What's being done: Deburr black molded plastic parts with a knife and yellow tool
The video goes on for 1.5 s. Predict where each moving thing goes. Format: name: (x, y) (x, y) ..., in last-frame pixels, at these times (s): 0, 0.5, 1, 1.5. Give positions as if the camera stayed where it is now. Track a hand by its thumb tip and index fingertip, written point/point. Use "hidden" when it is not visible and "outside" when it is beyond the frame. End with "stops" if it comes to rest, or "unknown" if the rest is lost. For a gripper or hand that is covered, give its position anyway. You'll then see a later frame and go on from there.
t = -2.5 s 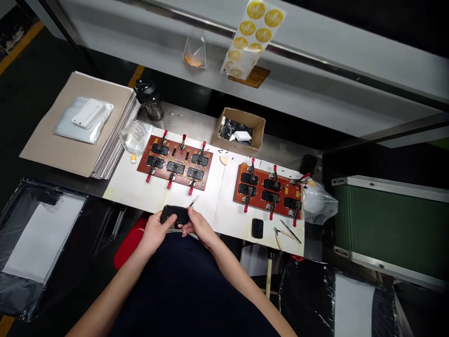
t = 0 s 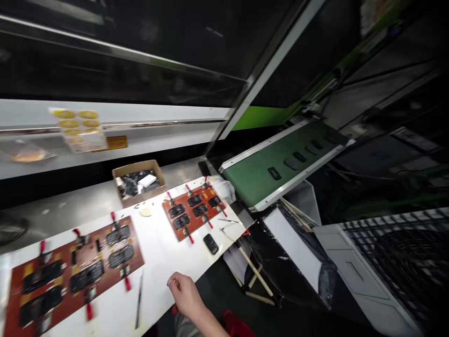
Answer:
black molded plastic part: (274, 173) (296, 175) (278, 197) (229, 238)
right hand: (170, 283)/(167, 291) (279, 178)/(282, 177) (260, 196)/(253, 195) (211, 245)/(198, 242)

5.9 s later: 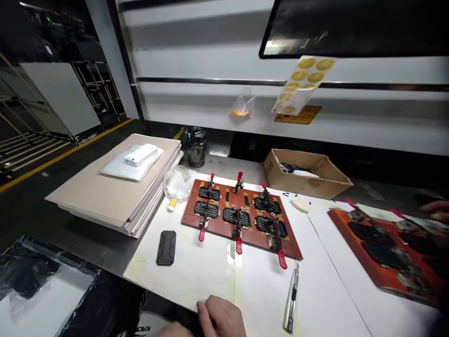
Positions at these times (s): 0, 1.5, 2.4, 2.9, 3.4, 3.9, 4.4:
black molded plastic part: (166, 248) hidden hidden hidden (205, 278) (206, 274) (206, 273)
yellow and white tool: (172, 204) hidden hidden (219, 288) (244, 289) (245, 290) (214, 298)

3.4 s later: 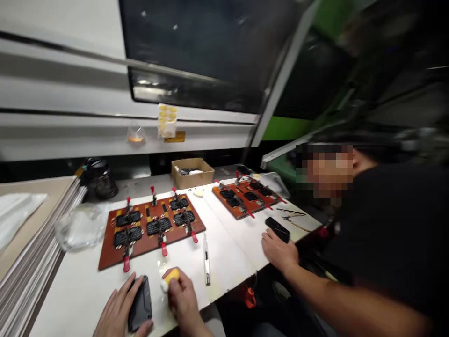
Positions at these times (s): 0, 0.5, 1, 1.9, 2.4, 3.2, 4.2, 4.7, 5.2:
yellow and white tool: (170, 278) (170, 275) (148, 308) (163, 288) (149, 300) (143, 283) (148, 289) (154, 298) (143, 299)
left hand: (143, 314)/(143, 279) (144, 313)/(140, 273) (139, 311)/(137, 270) (147, 316)/(136, 272) (144, 314)/(136, 271) (145, 325)/(137, 272) (146, 319)/(137, 272) (144, 320)/(137, 272) (141, 330)/(143, 295)
right hand: (171, 277)/(166, 282) (168, 274)/(166, 277) (148, 310)/(141, 298) (164, 298)/(160, 290) (149, 304)/(143, 302) (145, 288)/(142, 288) (150, 297)/(148, 296) (156, 308)/(156, 307) (153, 323)/(162, 318)

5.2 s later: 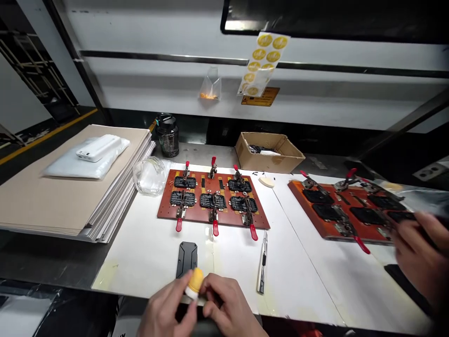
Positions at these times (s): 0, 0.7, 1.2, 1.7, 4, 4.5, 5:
black molded plastic part: (187, 259) (187, 259) (191, 303) outside (174, 265) stops
yellow and white tool: (194, 283) (144, 205) stops
small clear plastic bag: hidden hidden hidden hidden (154, 173) (154, 176) (149, 183)
right hand: (200, 310)/(206, 302) outside outside outside unknown

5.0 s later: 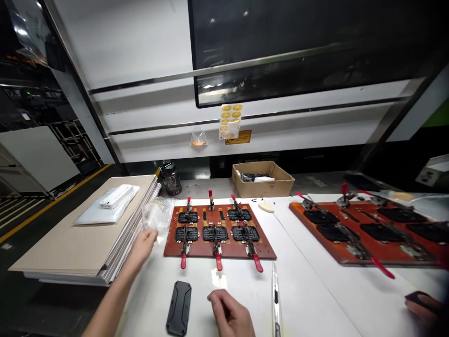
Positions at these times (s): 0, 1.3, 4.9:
small clear plastic bag: (153, 221) (129, 306) hidden
left hand: (161, 229)/(156, 241) (139, 314)/(141, 320) (195, 216)/(189, 212)

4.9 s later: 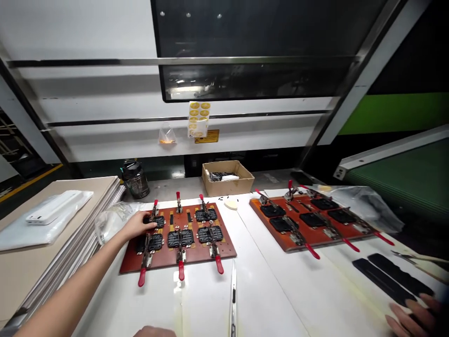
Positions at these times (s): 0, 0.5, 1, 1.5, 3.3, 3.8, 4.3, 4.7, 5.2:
silver utility knife: (233, 301) (233, 301) (233, 301) (233, 301) (242, 321) outside outside outside outside
black molded plastic part: (155, 222) (154, 223) (156, 223) (155, 220) outside outside outside outside outside
left hand: (159, 222)/(154, 217) (157, 221)/(154, 217) (152, 228)/(154, 216) (149, 224)/(147, 218) outside outside outside outside outside
right hand: outside (155, 203)/(154, 206) (147, 197)/(150, 198) (156, 194)/(156, 194) (237, 286)/(242, 298) outside outside outside outside

